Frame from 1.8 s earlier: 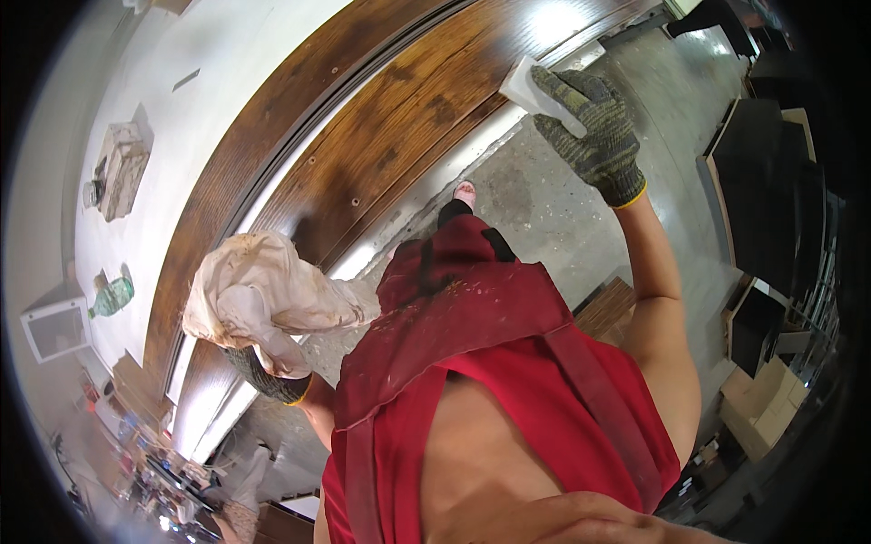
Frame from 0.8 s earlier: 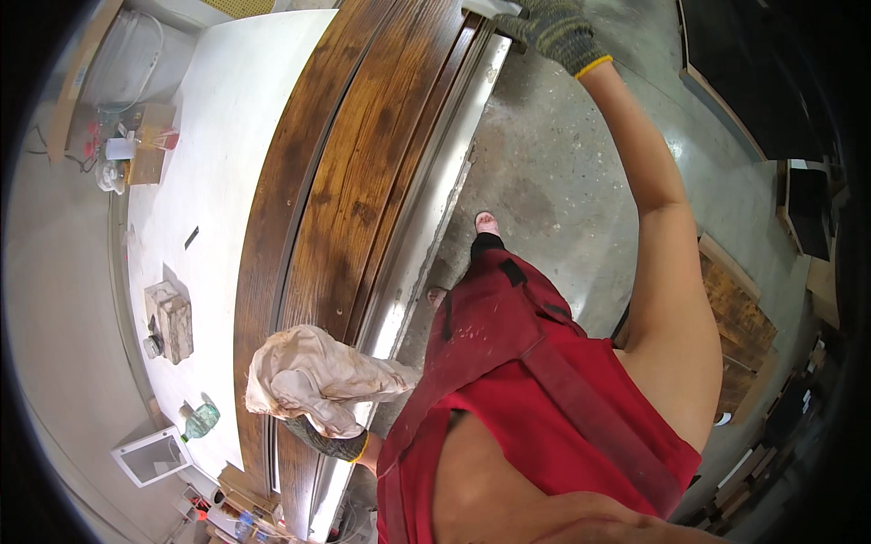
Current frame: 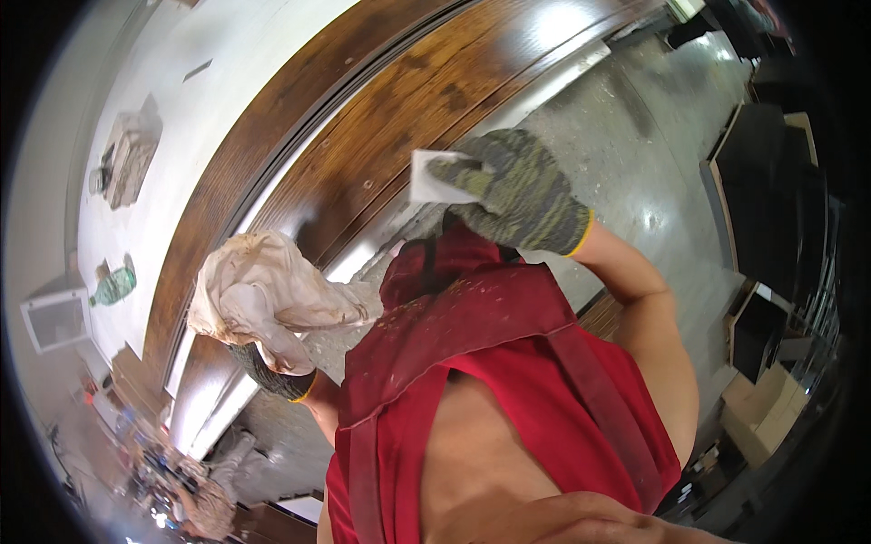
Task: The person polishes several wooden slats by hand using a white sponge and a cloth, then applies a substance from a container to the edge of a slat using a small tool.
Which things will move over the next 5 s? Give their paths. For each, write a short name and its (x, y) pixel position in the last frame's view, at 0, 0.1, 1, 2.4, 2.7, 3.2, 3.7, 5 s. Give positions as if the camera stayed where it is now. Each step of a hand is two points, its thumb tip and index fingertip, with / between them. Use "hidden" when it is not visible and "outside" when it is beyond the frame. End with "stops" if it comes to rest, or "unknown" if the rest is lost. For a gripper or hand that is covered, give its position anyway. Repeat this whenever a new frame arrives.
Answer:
white sponge: (438, 177) (481, 146) (411, 153) (317, 191) (264, 234) (249, 236) (297, 207) (236, 287)
stained white cloth: (265, 295) (258, 299) (231, 337) (296, 379) (292, 370) (288, 360) (298, 355) (300, 346)
left hand: (266, 348)/(230, 328) (264, 346)/(233, 332) (242, 347)/(206, 352) (321, 392)/(304, 404) (304, 377)/(285, 390) (294, 367)/(278, 375) (309, 367)/(289, 377) (304, 350)/(290, 348)
right hand: (471, 210)/(437, 163) (505, 183)/(484, 135) (439, 166)/(404, 145) (348, 192)/(310, 189) (289, 231)/(257, 233) (273, 233)/(244, 231) (325, 202)/(286, 208) (254, 279)/(230, 287)

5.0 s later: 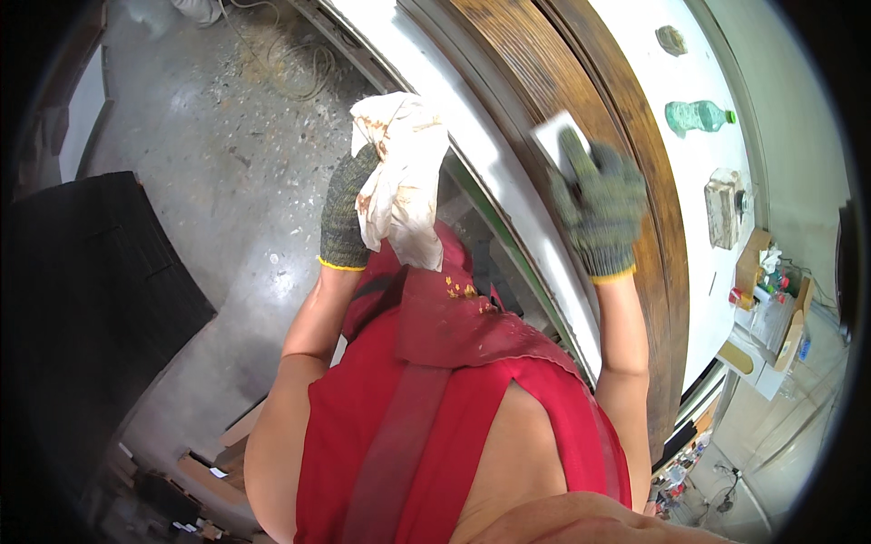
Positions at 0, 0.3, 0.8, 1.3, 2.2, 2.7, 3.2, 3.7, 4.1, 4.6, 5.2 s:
white sponge: (559, 140) (590, 229) outside outside (677, 257) (662, 277) (662, 274) (665, 276) (669, 290) (449, 21) (404, 1)
stained white cloth: (400, 174) (417, 178) (372, 186) (373, 174) (628, 202) (474, 20) outside (520, 58) outside (326, 123) (340, 174)
left hand: (394, 181)/(396, 153) (412, 186)/(422, 161) (364, 189)/(361, 161) (361, 176)/(363, 148) (591, 231)/(615, 197) (475, 44)/(492, 5) outside (555, 110)/(591, 95) outside (321, 125)/(315, 101) (334, 173)/(332, 154)
right hand: (559, 174)/(570, 136) (582, 258)/(600, 221) (431, 5)/outside (454, 4)/outside (664, 269)/(679, 254) (651, 289)/(668, 279) (649, 288)/(668, 277) (652, 286)/(670, 276) (658, 290)/(675, 280) (462, 48)/(461, 5) (424, 19)/outside

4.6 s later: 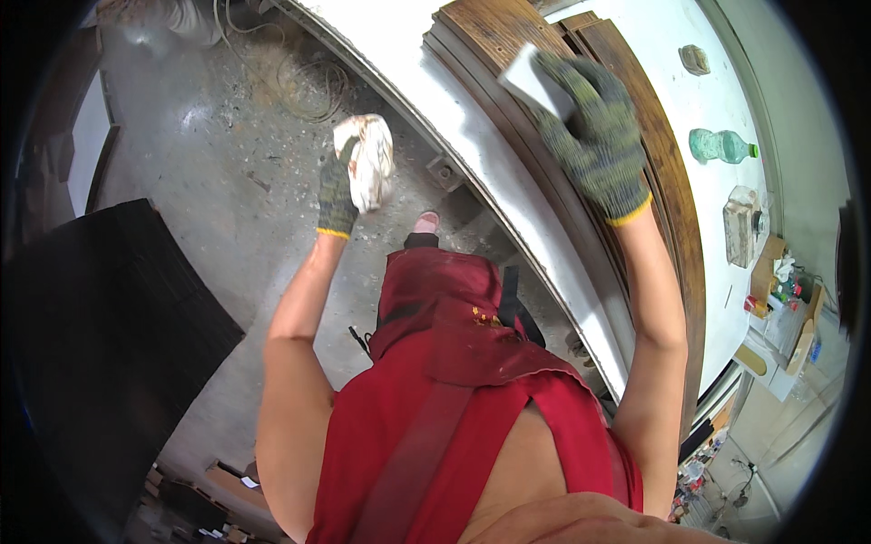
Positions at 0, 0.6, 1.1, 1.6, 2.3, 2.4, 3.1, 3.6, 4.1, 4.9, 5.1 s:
white sponge: (535, 83) (474, 45) (601, 137) (687, 258) (684, 251) (683, 254) (682, 249) (716, 296) (691, 293) (642, 159) (656, 214)
stained white cloth: (367, 159) (387, 211) (367, 164) (562, 127) outside (424, 19) (481, 4) (642, 266) (690, 322) (679, 361) (672, 359)
left hand: (363, 161)/(353, 135) (380, 211)/(375, 190) (357, 167)/(363, 144) (600, 192)/(629, 160) outside outside outside (646, 291)/(666, 270) (674, 302)/(678, 264) (640, 173)/(635, 151) (654, 230)/(653, 204)
right hand: (547, 115)/(549, 66) (496, 67)/(465, 24) (608, 169)/(620, 120) (678, 269)/(696, 255) (674, 263)/(694, 250) (673, 266)/(694, 254) (666, 258)/(694, 248) (713, 308)/(721, 286) (673, 326)/(706, 307) (678, 370)/(693, 366) (661, 344)/(685, 336)

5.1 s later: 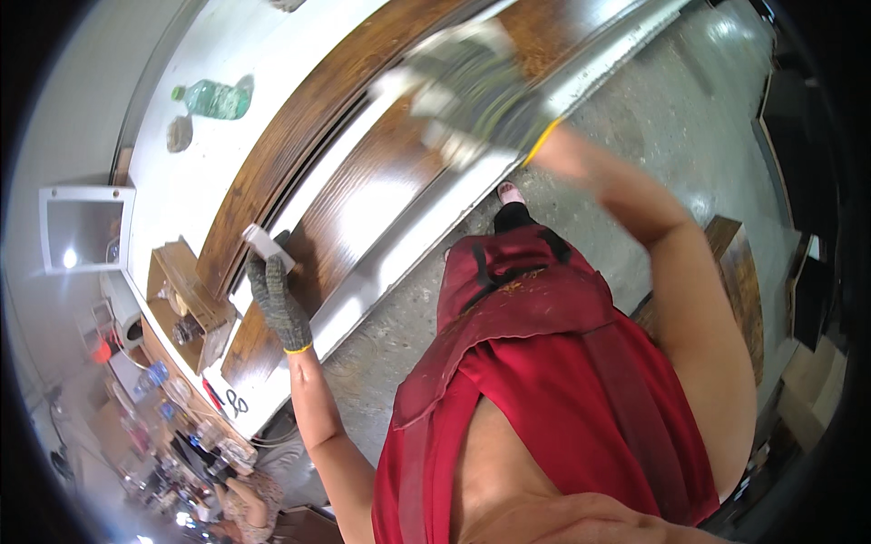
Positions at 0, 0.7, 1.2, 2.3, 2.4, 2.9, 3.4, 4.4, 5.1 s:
white sponge: (268, 248) (306, 181) (355, 121) (379, 71) (427, 25) outside outside outside outside
stained white cloth: (449, 88) (552, 14) outside outside outside outside hidden outside hidden
left hand: (275, 257)/(268, 238) (311, 187)/(315, 170) (369, 127)/(355, 116) (385, 72)/(386, 78) (442, 25)/(420, 30) outside outside outside outside
right hand: (423, 131)/(393, 97) outside outside unknown

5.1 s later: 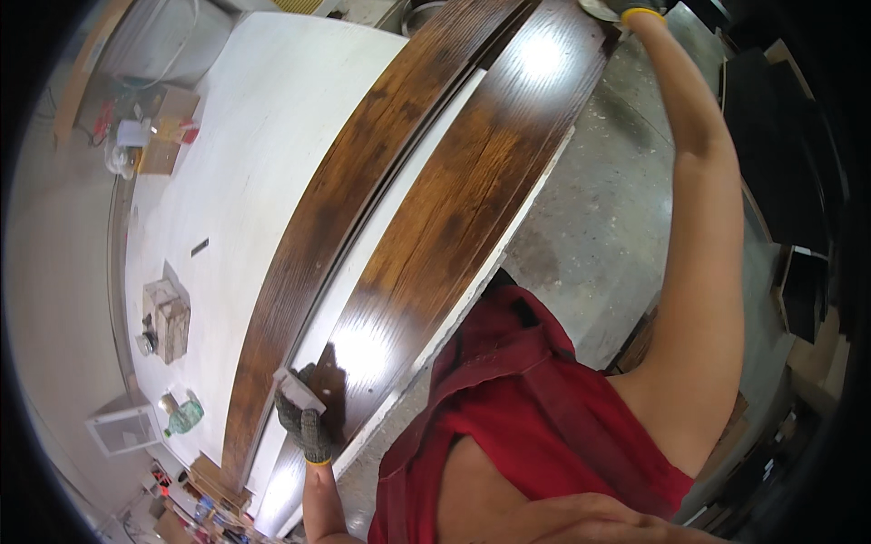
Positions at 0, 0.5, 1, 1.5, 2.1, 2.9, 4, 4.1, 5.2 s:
white sponge: (299, 392) (297, 385) (294, 387) (299, 384) (295, 377) (299, 370) (526, 229) (527, 230) (516, 257)
stained white cloth: (599, 10) (393, 237) (572, 35) (506, 139) (527, 139) (378, 419) (387, 386) stops
left hand: (313, 410)/(287, 372) (308, 405)/(289, 370) (304, 407)/(283, 374) (307, 399)/(294, 364) (307, 395)/(293, 357) (304, 399)/(292, 355) (391, 376)/(366, 350) stops
right hand: outside (398, 295)/(370, 269) outside (495, 135)/(488, 108) (498, 93)/(509, 62) (342, 408)/(314, 368) (508, 245)/(519, 204) (509, 245)/(518, 205) (518, 275)/(507, 236)

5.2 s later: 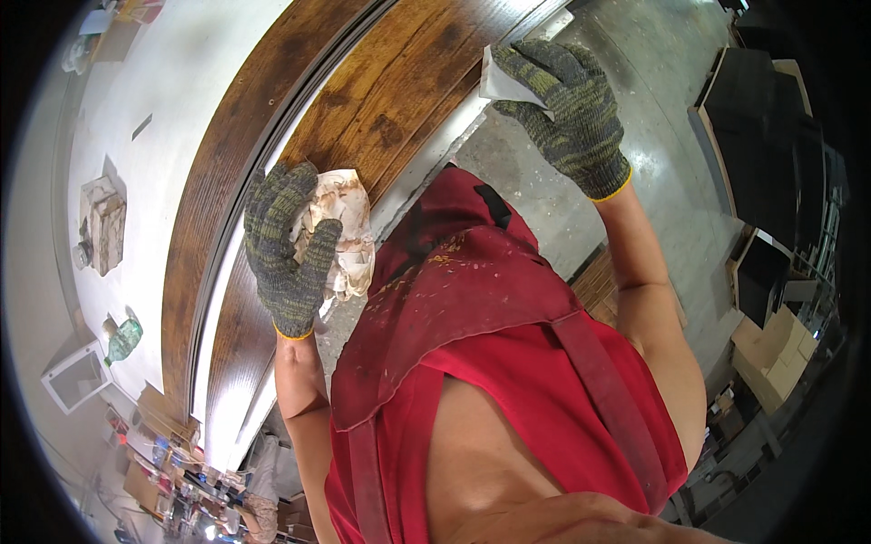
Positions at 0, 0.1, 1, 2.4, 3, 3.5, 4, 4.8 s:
white sponge: (505, 80) (507, 77) (540, 37) (595, 33) (617, 10) outside outside outside
stained white cloth: (338, 234) (338, 234) (339, 234) (343, 219) (502, 68) (339, 217) (277, 328) (402, 127)
right hand: (505, 105)/(499, 52) (505, 103)/(500, 51) (525, 45)/(546, 8) (574, 46)/(601, 14) (610, 28)/outside outside outside outside

